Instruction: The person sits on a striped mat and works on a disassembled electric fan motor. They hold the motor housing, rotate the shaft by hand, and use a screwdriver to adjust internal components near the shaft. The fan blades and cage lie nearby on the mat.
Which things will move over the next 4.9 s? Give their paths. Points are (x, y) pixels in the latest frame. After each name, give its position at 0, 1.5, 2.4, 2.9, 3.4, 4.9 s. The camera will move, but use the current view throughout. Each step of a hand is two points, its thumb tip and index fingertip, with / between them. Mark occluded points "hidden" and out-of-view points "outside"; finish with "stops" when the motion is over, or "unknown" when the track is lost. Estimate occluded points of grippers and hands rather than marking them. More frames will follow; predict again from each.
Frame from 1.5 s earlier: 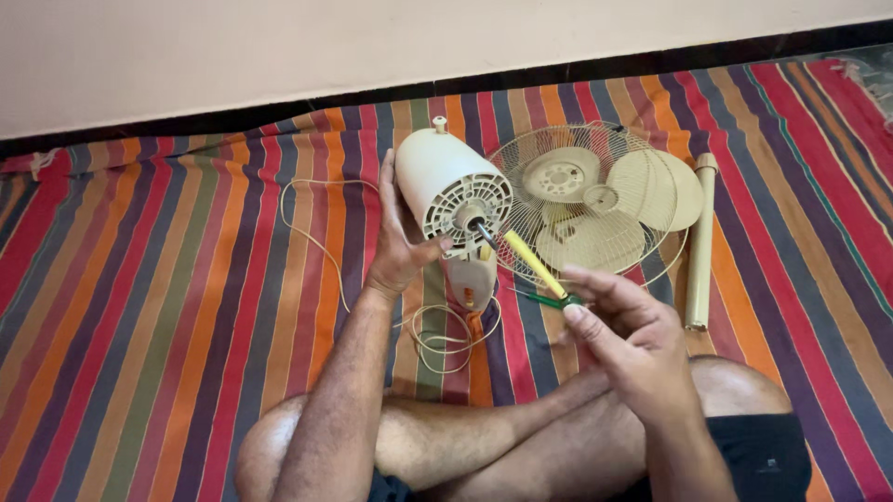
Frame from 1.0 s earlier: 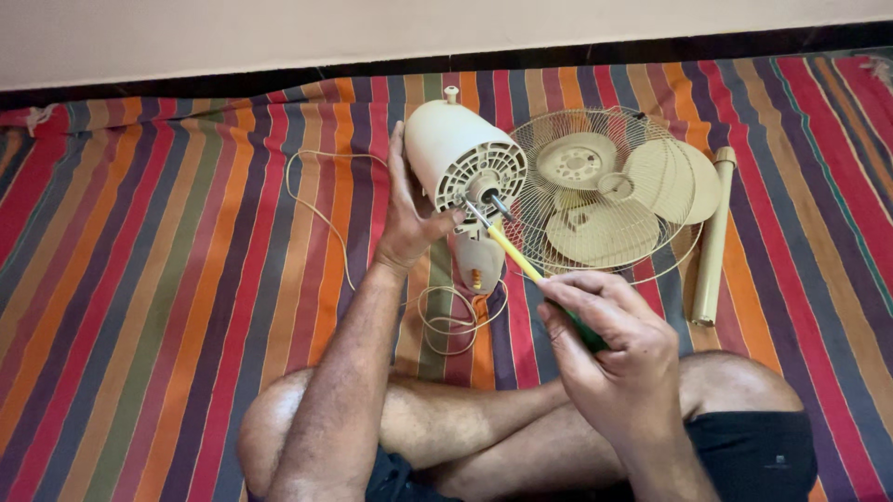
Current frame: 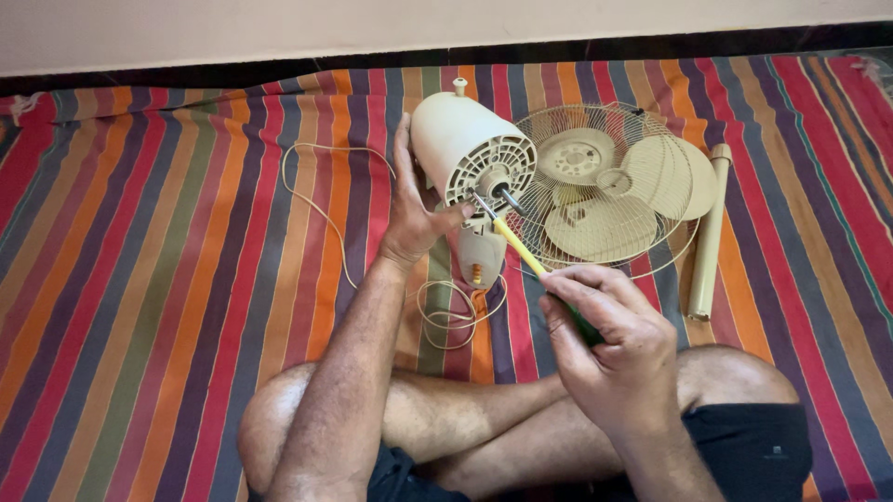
yellow screwdriver with green handle: (539, 271) (531, 262) (531, 260) (530, 257) (528, 259) (569, 265)
right hand: (549, 306)/(550, 278) (534, 290)/(545, 264) (533, 287)/(543, 263) (534, 288)/(545, 264) (533, 289)/(541, 259) (575, 280)/(566, 250)

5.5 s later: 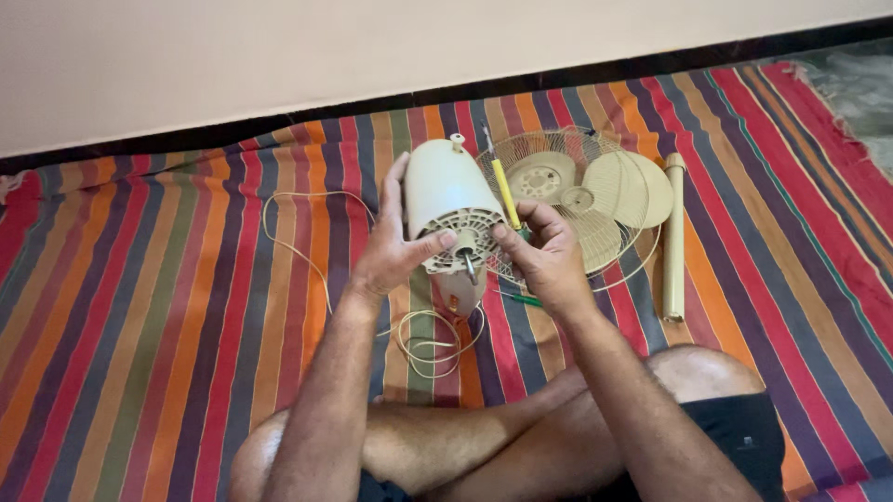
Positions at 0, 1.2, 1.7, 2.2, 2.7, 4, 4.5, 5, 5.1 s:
cream fan motor housing: (453, 206) (447, 208) (432, 205) (435, 207) stops
yellow screwdriver with green handle: (511, 209) (561, 246) (558, 275) (548, 281) (547, 279) (542, 283) stops
left hand: (455, 239)/(406, 154) (453, 236)/(407, 147) (444, 222)/(396, 137) (444, 227)/(396, 141) (445, 225)/(394, 140) (449, 225)/(399, 141) stops
right hand: (498, 229)/(500, 210) (575, 276)/(574, 246) (573, 300)/(575, 277) (563, 306)/(561, 280) (566, 305)/(564, 279) (555, 306)/(555, 282) (546, 305)/(549, 281) (545, 310)/(551, 284) (547, 306)/(552, 288)

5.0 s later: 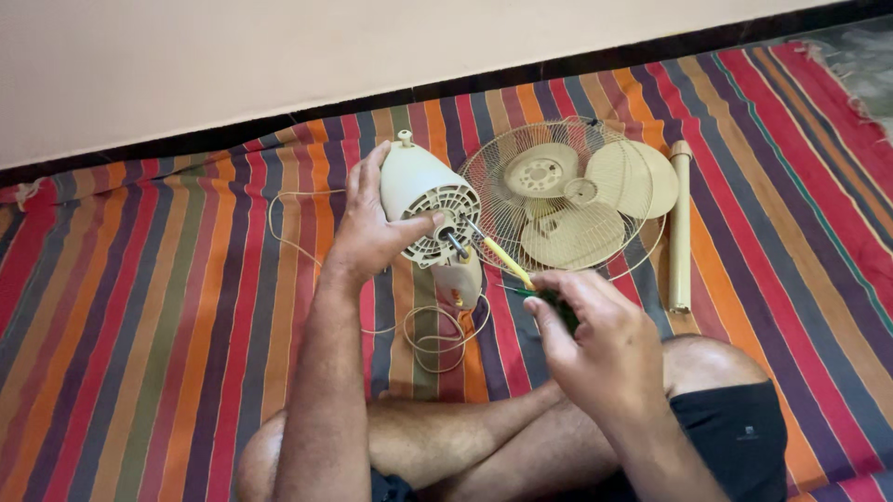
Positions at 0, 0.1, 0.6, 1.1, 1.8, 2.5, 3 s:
cream fan motor housing: (427, 205) (429, 206) (443, 197) (437, 195) stops
yellow screwdriver with green handle: (523, 278) (525, 277) (539, 268) (544, 266) (531, 270) stops
left hand: (441, 223)/(385, 138) (443, 224)/(388, 137) (438, 249)/(399, 139) (435, 248)/(392, 142) stops
right hand: (533, 304)/(539, 278) (535, 300)/(540, 282) (548, 296)/(553, 271) (554, 290)/(557, 268) (540, 288)/(548, 268) (547, 294)/(553, 268) (538, 292)/(546, 266)

